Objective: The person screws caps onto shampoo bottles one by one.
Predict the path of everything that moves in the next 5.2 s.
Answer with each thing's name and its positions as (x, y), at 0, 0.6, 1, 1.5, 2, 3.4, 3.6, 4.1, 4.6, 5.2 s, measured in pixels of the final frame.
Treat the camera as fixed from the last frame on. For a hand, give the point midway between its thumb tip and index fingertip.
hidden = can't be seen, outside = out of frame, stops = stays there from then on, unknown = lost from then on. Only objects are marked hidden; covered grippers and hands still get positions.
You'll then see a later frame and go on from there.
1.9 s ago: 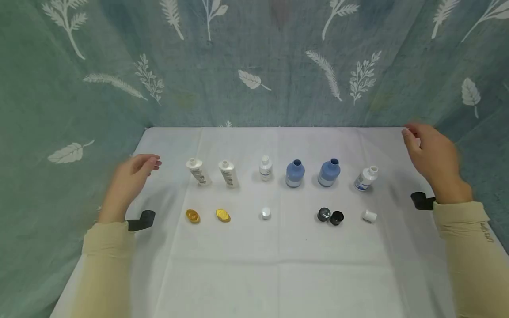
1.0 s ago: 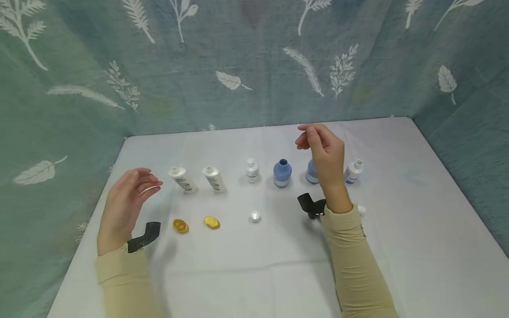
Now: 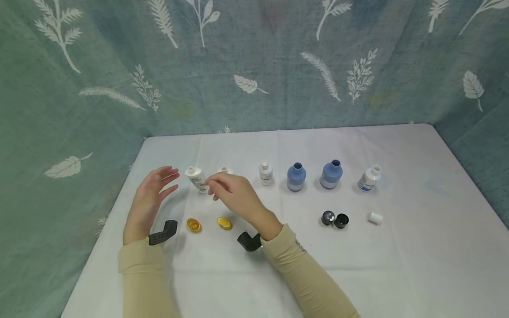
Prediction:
gold oval bottle cap: (194, 225) (194, 225) (194, 225) (194, 226) (194, 225) (205, 202) (201, 199) (205, 187) (191, 180) (189, 180)
left hand: (162, 171) (170, 170) (178, 172) (182, 170) (183, 172) (186, 174) (188, 175) (188, 178) (186, 179) (185, 183)
right hand: (198, 184) (186, 213) (184, 219) (179, 224) (181, 226) (192, 205) (189, 200) (191, 189) (179, 180) (178, 180)

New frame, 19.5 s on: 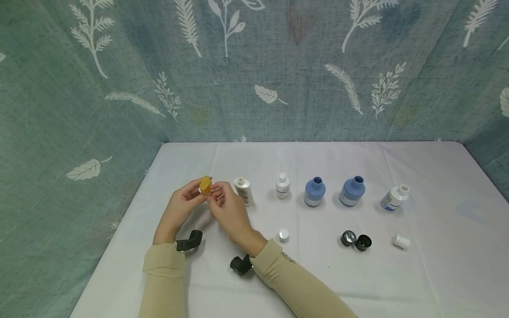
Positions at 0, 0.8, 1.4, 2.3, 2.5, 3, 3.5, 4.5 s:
left hand: (200, 185) (200, 186) (200, 186) (203, 183) (202, 179) (203, 182) (202, 182) (209, 177)
right hand: (200, 193) (197, 196) (197, 194) (226, 166) (230, 165) (233, 164) (228, 167) (242, 197)

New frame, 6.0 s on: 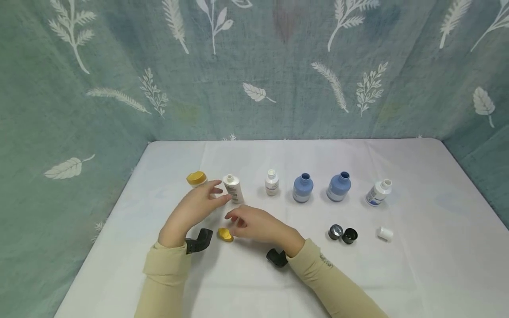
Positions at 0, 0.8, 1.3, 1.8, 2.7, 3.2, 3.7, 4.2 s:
gold oval bottle cap: (225, 234) (227, 236) (232, 232) (245, 205) (251, 179) (247, 176) (246, 171) (241, 176)
left hand: (217, 188) (226, 182) (225, 183) (227, 183) (235, 181) stops
right hand: (220, 224) (213, 240) (220, 235) (234, 205) (242, 178) (239, 174) (237, 169) (233, 175)

